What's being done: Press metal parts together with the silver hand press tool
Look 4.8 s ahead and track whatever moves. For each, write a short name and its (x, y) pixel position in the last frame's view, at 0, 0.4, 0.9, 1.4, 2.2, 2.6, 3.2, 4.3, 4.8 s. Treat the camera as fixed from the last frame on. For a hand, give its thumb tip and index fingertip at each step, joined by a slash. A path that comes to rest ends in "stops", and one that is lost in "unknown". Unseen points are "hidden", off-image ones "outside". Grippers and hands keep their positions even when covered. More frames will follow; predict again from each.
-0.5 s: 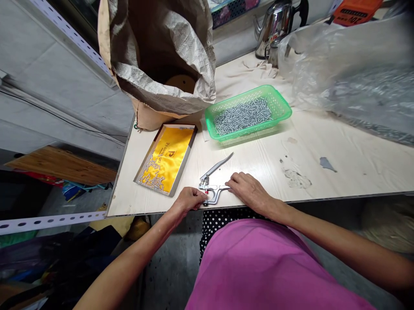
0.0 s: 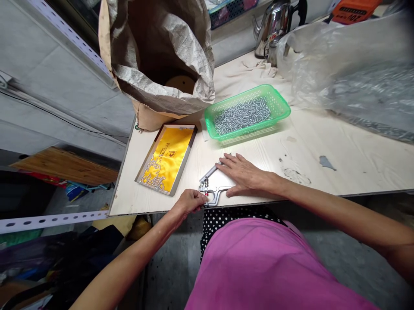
silver hand press tool: (212, 185) (213, 186) (215, 185) (225, 180) (219, 171) (206, 177) (211, 171) (208, 184) (209, 180)
left hand: (212, 199)/(204, 203) (212, 198)/(204, 202) (217, 195)/(216, 181) (229, 191)/(226, 174) (224, 181)/(220, 167) (242, 201)/(238, 184) (251, 206)/(239, 179) (160, 180)/(163, 182) (173, 182)/(174, 183)
right hand: (227, 195)/(216, 166) (227, 191)/(216, 168) (226, 189)/(216, 173) (234, 190)/(230, 174) (226, 179)/(225, 164) (226, 157)/(228, 157) (195, 191)/(198, 193) (222, 170)/(220, 170) (224, 185)/(223, 184)

